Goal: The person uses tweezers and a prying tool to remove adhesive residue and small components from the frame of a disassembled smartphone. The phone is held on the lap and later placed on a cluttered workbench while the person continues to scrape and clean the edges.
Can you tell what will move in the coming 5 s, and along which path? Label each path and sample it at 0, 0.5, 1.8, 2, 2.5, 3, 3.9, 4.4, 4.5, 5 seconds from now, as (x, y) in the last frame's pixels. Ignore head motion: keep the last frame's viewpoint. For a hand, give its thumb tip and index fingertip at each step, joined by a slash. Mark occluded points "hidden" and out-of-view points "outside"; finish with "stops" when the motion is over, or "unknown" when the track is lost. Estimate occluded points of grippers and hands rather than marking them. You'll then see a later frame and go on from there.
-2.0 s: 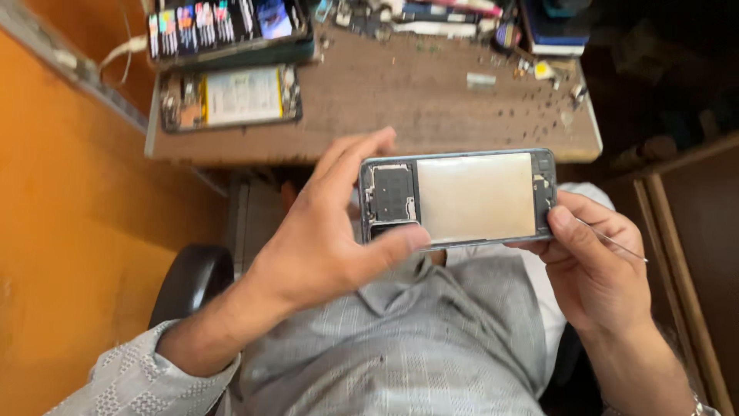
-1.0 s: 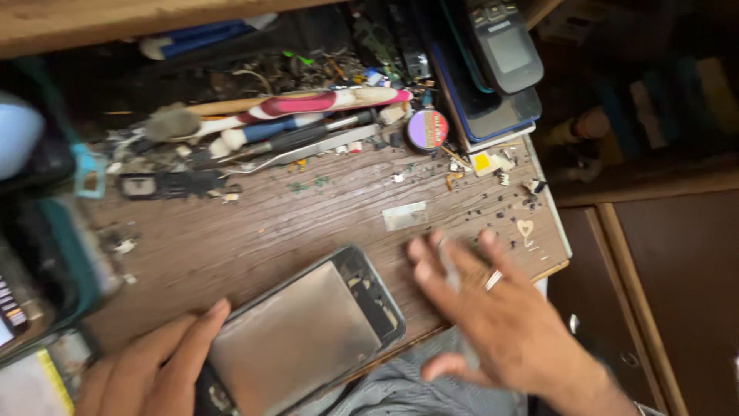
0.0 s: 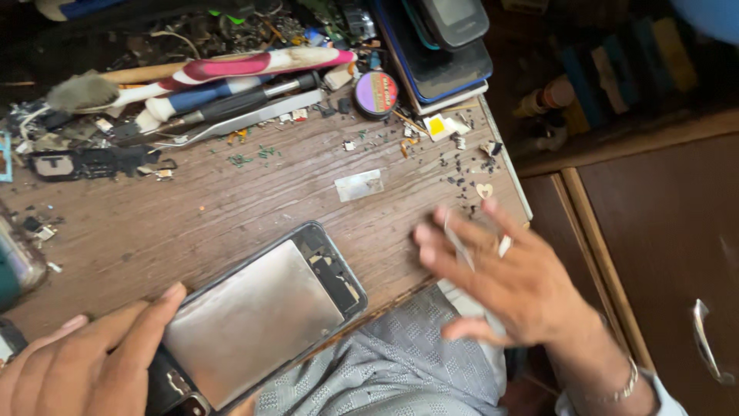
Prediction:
disassembled smartphone frame with silver plate: (254, 324) (264, 315) (275, 305) (276, 306) (276, 306) (276, 307) (279, 306) (285, 303) (289, 297) (328, 267)
curved metal tweezers: (473, 272) (511, 252) (548, 182) (557, 124) (593, 156) (569, 174) (534, 132) (534, 185) (547, 179) (399, 200)
left hand: (195, 366)/(168, 298) (232, 372)/(183, 288) (190, 336)/(189, 289) (247, 363)/(196, 284) (201, 339)/(194, 288) (193, 340)/(193, 288) (245, 363)/(197, 286) (263, 364)/(204, 272) (277, 358)/(212, 260) (321, 333)/(268, 230)
right hand: (443, 333)/(434, 241) (467, 291)/(475, 211) (481, 179)/(498, 140) (492, 143)/(510, 113) (531, 154)/(541, 143) (523, 173)/(521, 171) (484, 145)/(497, 139) (489, 179)/(483, 173) (497, 172)/(502, 147) (468, 186)/(442, 114)

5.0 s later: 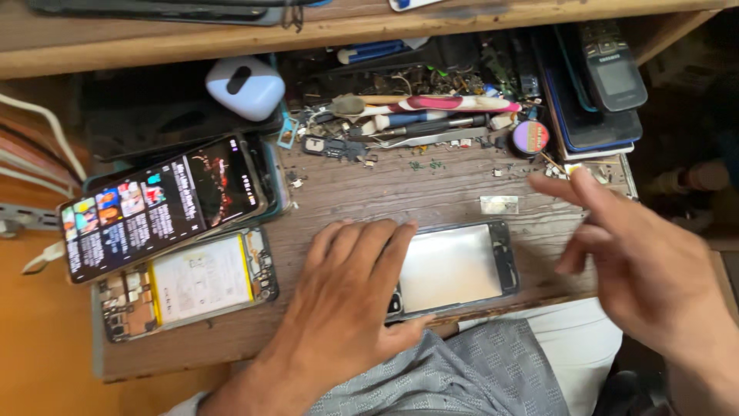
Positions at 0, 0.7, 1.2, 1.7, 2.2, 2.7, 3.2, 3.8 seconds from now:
disassembled smartphone frame with silver plate: (442, 270) (420, 273) (409, 272) (399, 265) (398, 256) (391, 258) (354, 267) (354, 267)
curved metal tweezers: (529, 223) (366, 207) (349, 193) stops
black precision screwdriver: (433, 126) (433, 126) (397, 118) (361, 130) (403, 117) (432, 162) (469, 221) (438, 197)
left hand: (421, 325)/(406, 227) (414, 319)/(398, 220) (420, 317)/(400, 229) (415, 309)/(400, 228) (415, 293)/(402, 222) (414, 293)/(398, 219) (432, 271)/(403, 199) (408, 267)/(401, 215)
right hand: (587, 235)/(577, 166) (428, 216)/(402, 187) (418, 118)/(421, 111) (384, 128)/(385, 114) (411, 92)/(407, 95) (478, 101)/(460, 89) (476, 164)/(459, 146) (451, 208)/(432, 188)

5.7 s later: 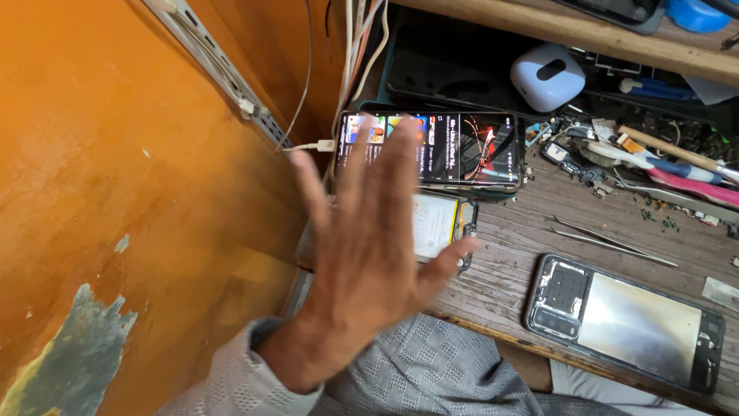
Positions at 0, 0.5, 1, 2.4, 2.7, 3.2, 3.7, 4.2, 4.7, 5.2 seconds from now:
left hand: (471, 242)/(398, 133) (434, 225)/(357, 127) (554, 364)/(583, 260) (574, 380)/(613, 276) (574, 381)/(618, 277) (571, 381)/(614, 279) (577, 382)/(619, 280) (573, 381)/(616, 281) stops

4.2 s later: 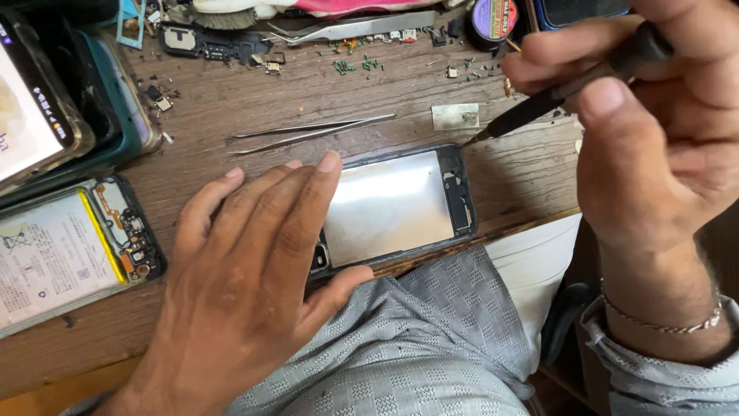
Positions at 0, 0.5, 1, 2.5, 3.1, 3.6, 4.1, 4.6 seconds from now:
black precision screwdriver: (560, 95) (550, 102) (567, 95) (524, 129) (538, 119) (532, 118) (525, 117) (522, 120)
left hand: (368, 281)/(322, 164) (369, 284)/(323, 164) (371, 286)/(325, 166) (373, 284)/(332, 170) (375, 287)/(333, 169) (385, 275)/(343, 158) (383, 274)/(342, 156) (369, 274)/(331, 158)
right hand: (585, 95)/(644, 14) (578, 90)/(646, 0) (563, 95)/outside (532, 140)/(562, 86) (552, 129)/(594, 31) (550, 128)/(521, 108) (551, 115)/(535, 112) (527, 131)/(584, 24)

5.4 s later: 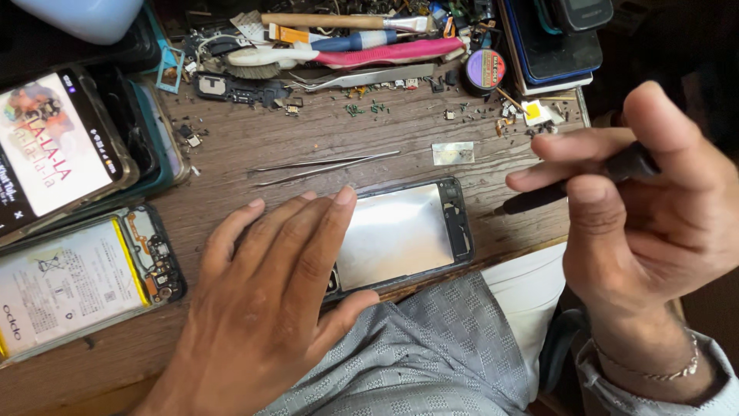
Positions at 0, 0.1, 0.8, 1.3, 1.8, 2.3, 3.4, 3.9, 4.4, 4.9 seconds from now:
black precision screwdriver: (566, 188) (566, 185) (545, 194) (520, 215) (525, 217) (539, 205) (549, 203) (539, 205) (580, 229) (572, 194)
right hand: (584, 173)/(645, 110) (583, 177)/(645, 121) (558, 189)/(607, 137) (525, 210)/(541, 193) (548, 202)/(562, 155) (556, 207)/(584, 127) (552, 198)/(595, 126) (548, 211)/(621, 145) (593, 236)/(664, 202) (597, 204)/(658, 168)

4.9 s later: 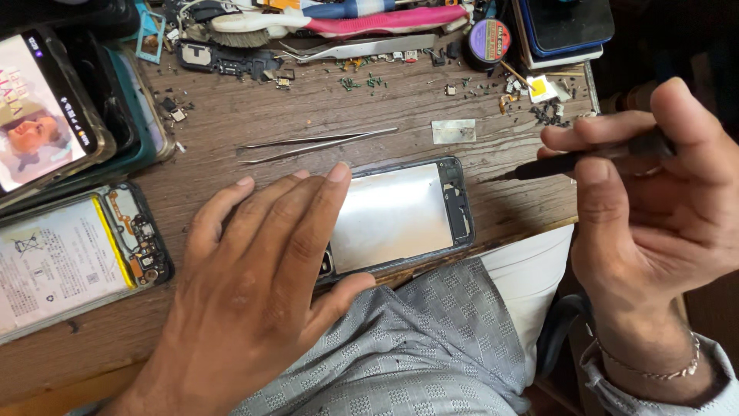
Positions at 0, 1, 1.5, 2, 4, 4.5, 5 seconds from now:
disassembled smartphone frame with silver plate: (381, 218) (382, 220) (381, 221) (380, 222) (345, 214) (350, 214) (365, 205)
black precision screwdriver: (574, 162) (572, 192) (555, 199) (552, 206) (512, 202) (501, 203) (528, 187)
left hand: (368, 292)/(334, 175) (370, 292)/(332, 177) (369, 292)/(332, 178) (362, 297)/(327, 186) (321, 262)/(291, 163) (346, 275)/(309, 167) (351, 269)/(316, 164)
right hand: (600, 173)/(666, 130) (587, 195)/(655, 155) (566, 198)/(639, 139) (573, 212)/(584, 154) (508, 220)/(504, 158) (509, 198)/(556, 126) (535, 188)/(597, 113)

